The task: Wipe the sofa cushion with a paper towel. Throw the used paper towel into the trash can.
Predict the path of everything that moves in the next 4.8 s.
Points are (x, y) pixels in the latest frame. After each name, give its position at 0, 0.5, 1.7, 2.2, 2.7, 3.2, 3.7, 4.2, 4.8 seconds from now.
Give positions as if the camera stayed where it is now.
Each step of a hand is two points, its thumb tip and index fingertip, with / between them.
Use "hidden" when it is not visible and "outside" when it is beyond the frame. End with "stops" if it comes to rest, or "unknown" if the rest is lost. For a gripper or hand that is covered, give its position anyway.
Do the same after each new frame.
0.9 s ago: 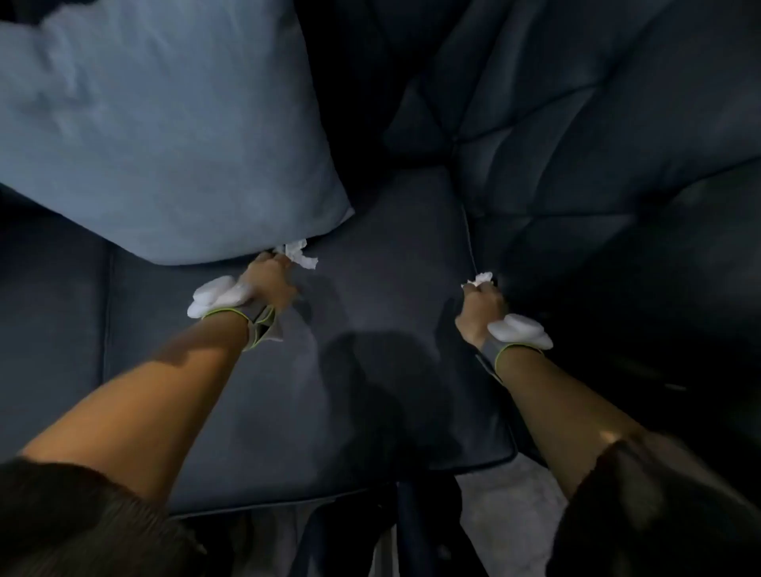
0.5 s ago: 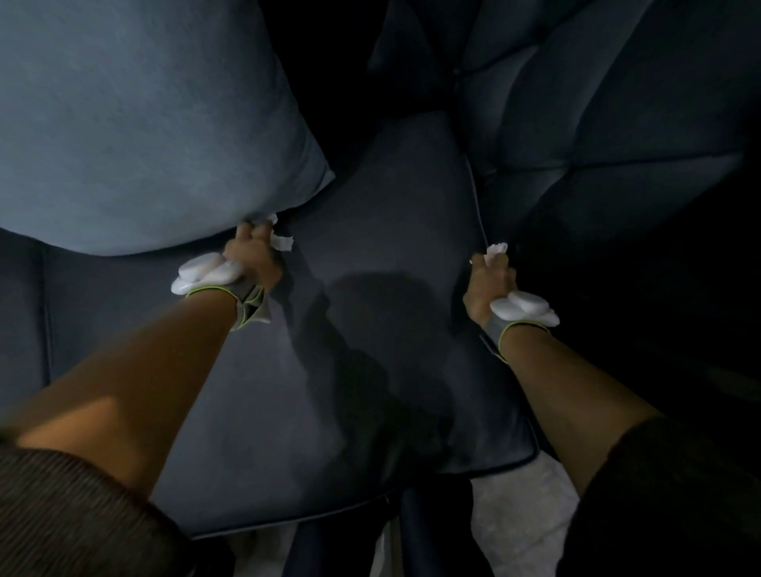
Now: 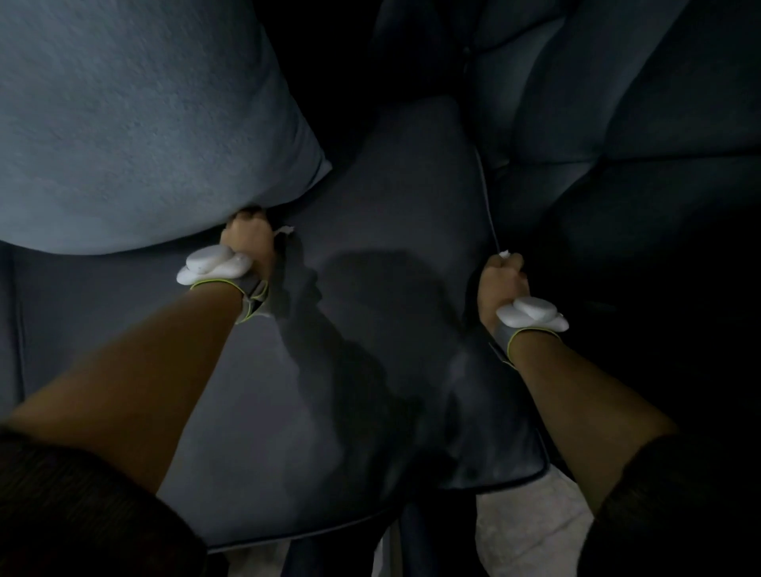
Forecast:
crumpled white paper towel: (283, 231) (275, 226) (30, 480) outside outside outside outside outside outside
crumpled white paper towel: (504, 255) (487, 255) (106, 397) outside hidden hidden hidden hidden hidden
small crumpled white paper towel: hidden hidden (15, 476) (15, 476) (15, 476) (15, 476) (15, 476) (19, 479) outside
left hand: (260, 225)/(249, 220) (259, 232)/(255, 237) outside/(31, 467) outside outside outside outside outside outside
right hand: (497, 276)/(505, 262) (481, 271)/(479, 261) (100, 368)/(91, 353) outside outside outside outside (23, 469)/(23, 454) outside

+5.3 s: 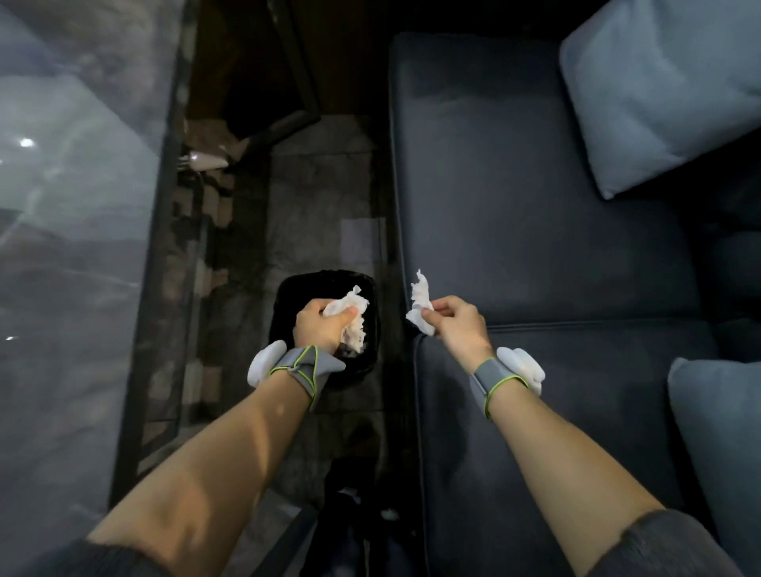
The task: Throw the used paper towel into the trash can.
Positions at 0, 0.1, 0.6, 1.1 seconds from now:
crumpled white paper towel: (350, 316) (329, 319) (291, 316) (296, 318)
small crumpled white paper towel: (420, 305) (396, 301) (322, 293) (314, 317)
left hand: (352, 306)/(339, 304) (325, 310)/(313, 309) (281, 302)/(261, 310) (278, 317)/(262, 313)
right hand: (423, 308)/(425, 309) (393, 304)/(397, 306) (325, 299)/(334, 296) (331, 318)/(341, 308)

